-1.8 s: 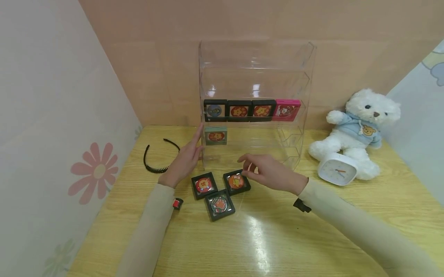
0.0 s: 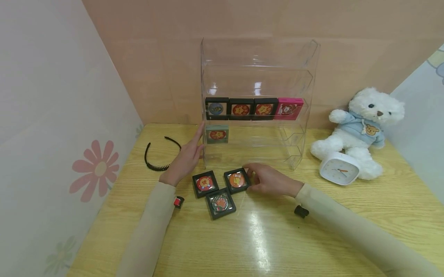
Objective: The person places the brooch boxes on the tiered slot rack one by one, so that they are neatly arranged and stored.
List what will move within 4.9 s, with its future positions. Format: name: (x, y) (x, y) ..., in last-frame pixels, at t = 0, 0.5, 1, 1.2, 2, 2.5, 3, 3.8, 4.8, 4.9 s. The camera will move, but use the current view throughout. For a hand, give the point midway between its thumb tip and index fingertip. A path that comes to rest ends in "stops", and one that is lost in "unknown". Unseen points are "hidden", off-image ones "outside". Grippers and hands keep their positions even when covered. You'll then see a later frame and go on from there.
black brooch box with orange badge: (237, 181) (239, 184) (240, 185) (242, 185) (245, 188) (246, 188) (246, 179) (246, 147) (242, 130) (241, 132)
right hand: (249, 180) (252, 185) (254, 184) (255, 185) (259, 183) (259, 184) (261, 175) (263, 144) (256, 127) (256, 128)

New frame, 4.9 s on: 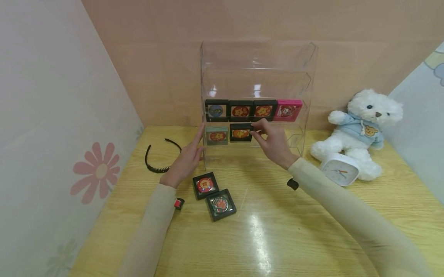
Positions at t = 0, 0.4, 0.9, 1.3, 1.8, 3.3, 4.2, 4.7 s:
right hand: (255, 129) (253, 131) (254, 130) (263, 131) (252, 174) (233, 203) (233, 205) (237, 205)

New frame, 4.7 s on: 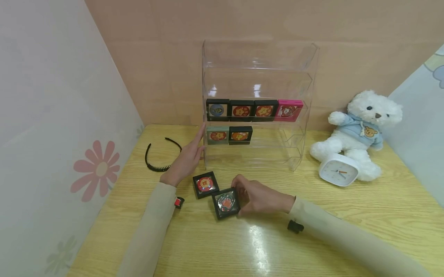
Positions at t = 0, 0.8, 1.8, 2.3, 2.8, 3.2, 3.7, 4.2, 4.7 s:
black brooch box with dark green and orange badge: (226, 203) (229, 202) (244, 181) (254, 165) (261, 151) (264, 140) (264, 131) (263, 133) (263, 135)
right hand: (238, 205) (240, 197) (258, 177) (270, 161) (277, 147) (282, 136) (282, 129) (278, 128) (277, 131)

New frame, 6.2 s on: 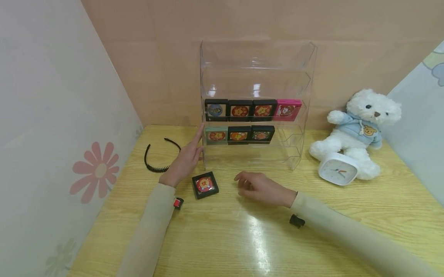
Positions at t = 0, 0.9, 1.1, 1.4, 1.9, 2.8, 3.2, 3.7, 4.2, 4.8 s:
black brooch box with red badge: (205, 185) (205, 185) (205, 185) (205, 185) (205, 185) (209, 186) (211, 189) (218, 189) (253, 162) (288, 127)
right hand: (240, 189) (224, 185) (220, 183) (217, 183) (214, 183) (220, 187) (221, 184) (230, 185) (271, 158) (309, 123)

